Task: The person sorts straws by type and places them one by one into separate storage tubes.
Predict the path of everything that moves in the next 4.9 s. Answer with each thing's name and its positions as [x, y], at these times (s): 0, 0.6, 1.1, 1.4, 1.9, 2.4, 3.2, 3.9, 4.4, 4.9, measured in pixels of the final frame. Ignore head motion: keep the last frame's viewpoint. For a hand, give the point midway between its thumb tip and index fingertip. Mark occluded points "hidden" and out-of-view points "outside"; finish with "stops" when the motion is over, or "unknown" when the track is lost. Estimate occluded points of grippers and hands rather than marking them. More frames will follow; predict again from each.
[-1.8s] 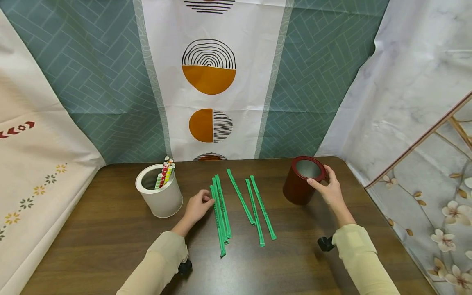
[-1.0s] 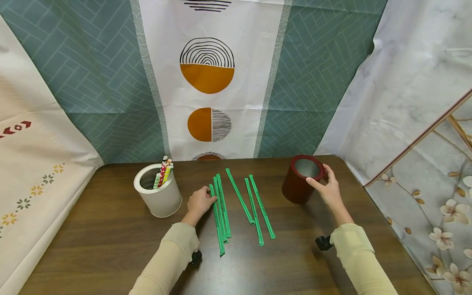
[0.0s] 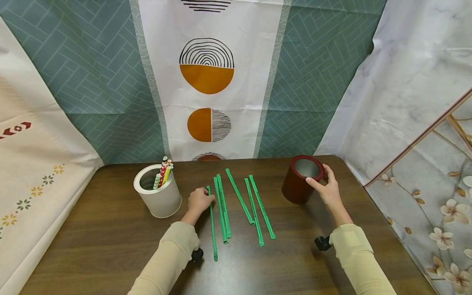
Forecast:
green paper-wrapped straw: [212, 222] [214, 212] [237, 173] [250, 157] [266, 152] [286, 162] [296, 166] stops
left hand: [207, 198] [209, 186] [220, 155] [231, 145] [247, 142] [268, 150] [265, 163] [230, 176] [217, 185] [216, 189]

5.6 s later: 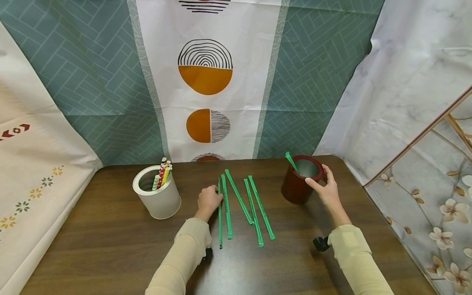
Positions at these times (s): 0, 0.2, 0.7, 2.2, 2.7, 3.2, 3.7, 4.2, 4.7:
green paper-wrapped straw: [220, 212] [220, 213] [220, 208] [255, 161] [265, 149] [276, 153] [286, 160] [295, 168] [296, 167]
left hand: [217, 193] [217, 193] [218, 187] [241, 147] [251, 139] [264, 142] [273, 152] [282, 160] [274, 163]

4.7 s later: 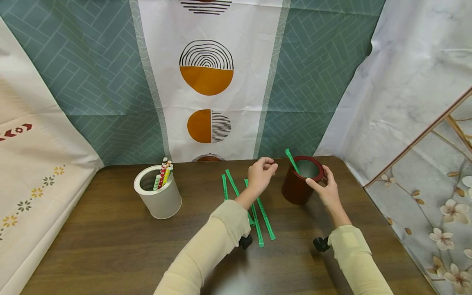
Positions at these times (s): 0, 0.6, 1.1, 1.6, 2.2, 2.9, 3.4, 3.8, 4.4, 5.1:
green paper-wrapped straw: [226, 196] [226, 196] [226, 196] [226, 196] [228, 206] [228, 208] [226, 206] [229, 197] [238, 179] [265, 153]
left hand: [274, 164] [255, 171] [239, 178] [231, 183] [228, 190] [227, 194] [226, 189] [227, 180] [232, 162] [254, 145]

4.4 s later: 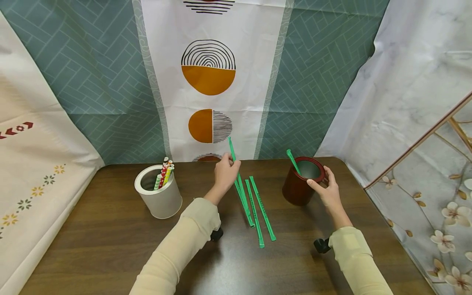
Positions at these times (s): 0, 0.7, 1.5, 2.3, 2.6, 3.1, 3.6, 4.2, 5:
green paper-wrapped straw: [240, 179] [266, 154] [287, 156] [297, 167] stops
green paper-wrapped straw: [242, 198] [242, 198] [242, 198] [242, 198] [242, 198] [242, 198] [242, 198] [242, 198] [228, 208]
left hand: [233, 162] [255, 146] [278, 147] [280, 162] [270, 167] [254, 175] [246, 183] [243, 190] [236, 191]

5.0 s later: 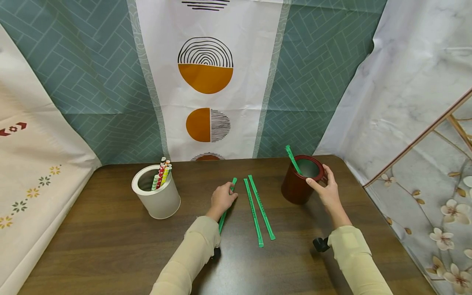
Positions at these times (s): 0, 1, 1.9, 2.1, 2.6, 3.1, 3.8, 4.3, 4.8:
green paper-wrapped straw: [226, 208] [226, 213] [233, 202] [237, 196] [249, 178] [259, 160] [273, 148] [285, 156] [292, 163]
left hand: [234, 190] [231, 197] [232, 182] [235, 175] [241, 162] [245, 143] [257, 136] [270, 142] [279, 151]

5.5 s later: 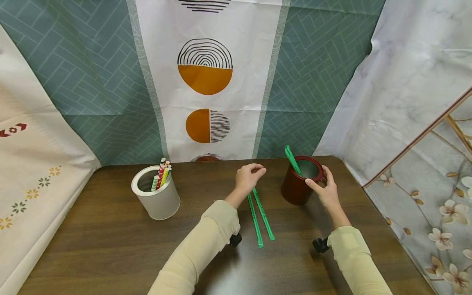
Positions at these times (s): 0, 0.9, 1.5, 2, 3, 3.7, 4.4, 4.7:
green paper-wrapped straw: [254, 213] [254, 213] [252, 213] [242, 216] [243, 199] [255, 173] [273, 148] [279, 150]
left hand: [263, 168] [248, 186] [246, 193] [243, 195] [244, 178] [247, 156] [259, 137] [265, 139]

